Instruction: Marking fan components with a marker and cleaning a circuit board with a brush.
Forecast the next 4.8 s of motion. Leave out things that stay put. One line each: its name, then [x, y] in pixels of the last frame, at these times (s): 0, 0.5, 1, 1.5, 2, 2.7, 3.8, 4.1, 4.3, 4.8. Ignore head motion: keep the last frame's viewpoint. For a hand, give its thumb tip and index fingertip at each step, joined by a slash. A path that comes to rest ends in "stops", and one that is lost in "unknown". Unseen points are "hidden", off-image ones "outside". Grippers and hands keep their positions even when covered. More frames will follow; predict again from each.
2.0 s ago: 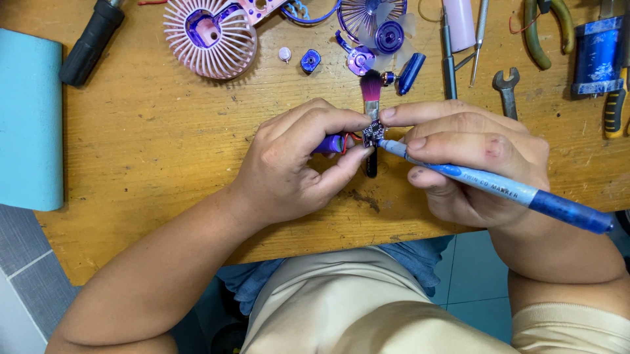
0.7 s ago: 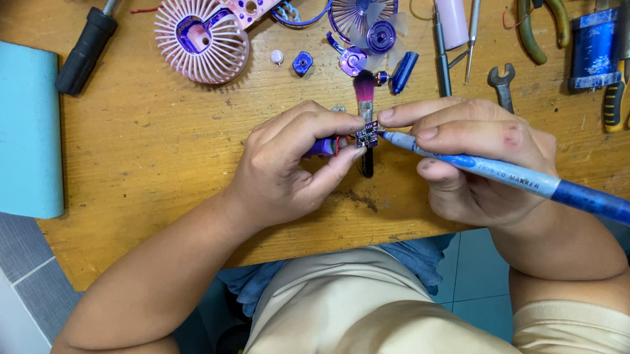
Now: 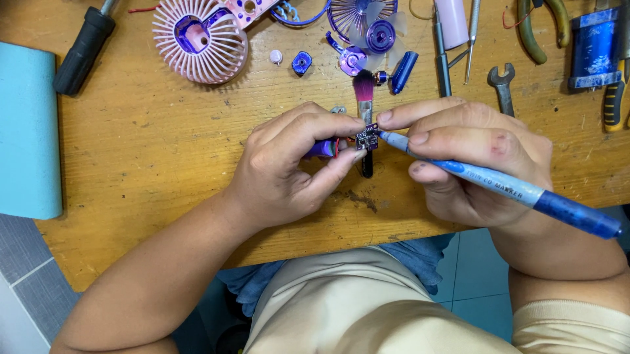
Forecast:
right hand: [425, 170]/[435, 140] [425, 170]/[435, 144] [424, 169]/[424, 146] [421, 169]/[418, 147] [425, 170]/[421, 149] [421, 169]/[418, 149] [416, 172]/[413, 148] [417, 172]/[412, 148] [419, 172]/[414, 149] [426, 174]/[421, 148]

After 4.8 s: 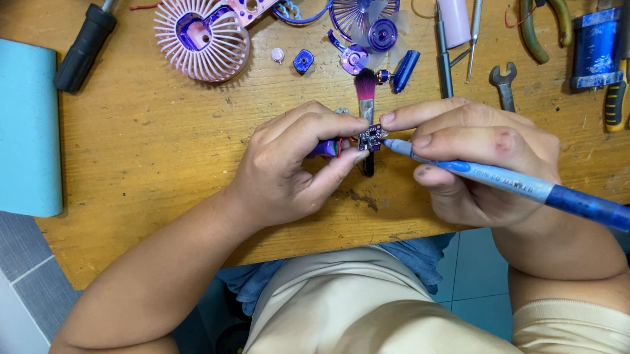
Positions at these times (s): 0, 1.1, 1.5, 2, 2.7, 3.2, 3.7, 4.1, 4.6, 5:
blue twin CD marker: [508, 180] [500, 184] [499, 184] [512, 163] [501, 186] [495, 188] [495, 188] [496, 188] [501, 187] [503, 187]
right hand: [429, 173]/[424, 146] [420, 171]/[418, 149] [420, 173]/[419, 151] [441, 159]/[441, 132] [422, 174]/[421, 150] [420, 175]/[419, 151] [420, 175]/[417, 151] [422, 173]/[419, 150] stops

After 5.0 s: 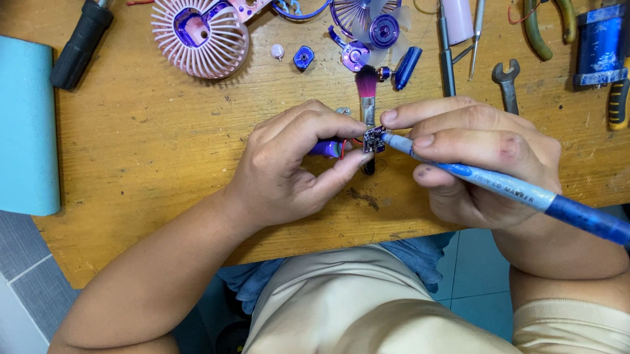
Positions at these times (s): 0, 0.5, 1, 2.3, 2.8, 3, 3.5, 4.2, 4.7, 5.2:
blue twin CD marker: [507, 186] [495, 189] [496, 189] [514, 164] [517, 156] [510, 160] [456, 158] [439, 162] [532, 182] [531, 169]
left hand: [368, 151]/[361, 128] [366, 151]/[361, 128] [366, 150]/[361, 128] [368, 155]/[357, 128] [364, 159]/[347, 128] [361, 155]/[346, 124] [364, 163]/[351, 129] [364, 163]/[356, 122] [366, 160]/[373, 125] [366, 159]/[374, 127]
right hand: [427, 170]/[425, 149] [417, 174]/[417, 150] [419, 173]/[419, 149] [463, 164]/[468, 132] [457, 146]/[451, 119] [446, 150]/[447, 123] [404, 147]/[430, 135] [396, 159]/[413, 146] [449, 160]/[457, 135] [478, 180]/[459, 147]

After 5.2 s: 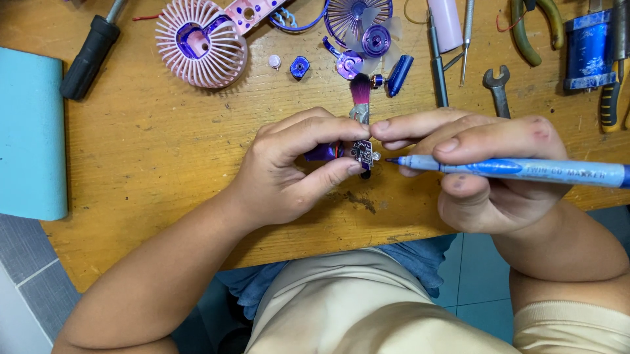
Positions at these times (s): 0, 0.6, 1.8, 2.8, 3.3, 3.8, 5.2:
blue twin CD marker: [512, 169] [508, 185] [508, 187] [509, 188] [516, 187] [514, 188] [508, 191]
right hand: [462, 180]/[445, 149] [440, 186]/[433, 160] [439, 186]/[433, 161] [439, 185]/[433, 161] [440, 186]/[434, 160] [439, 188]/[433, 160] [432, 186]/[432, 158]

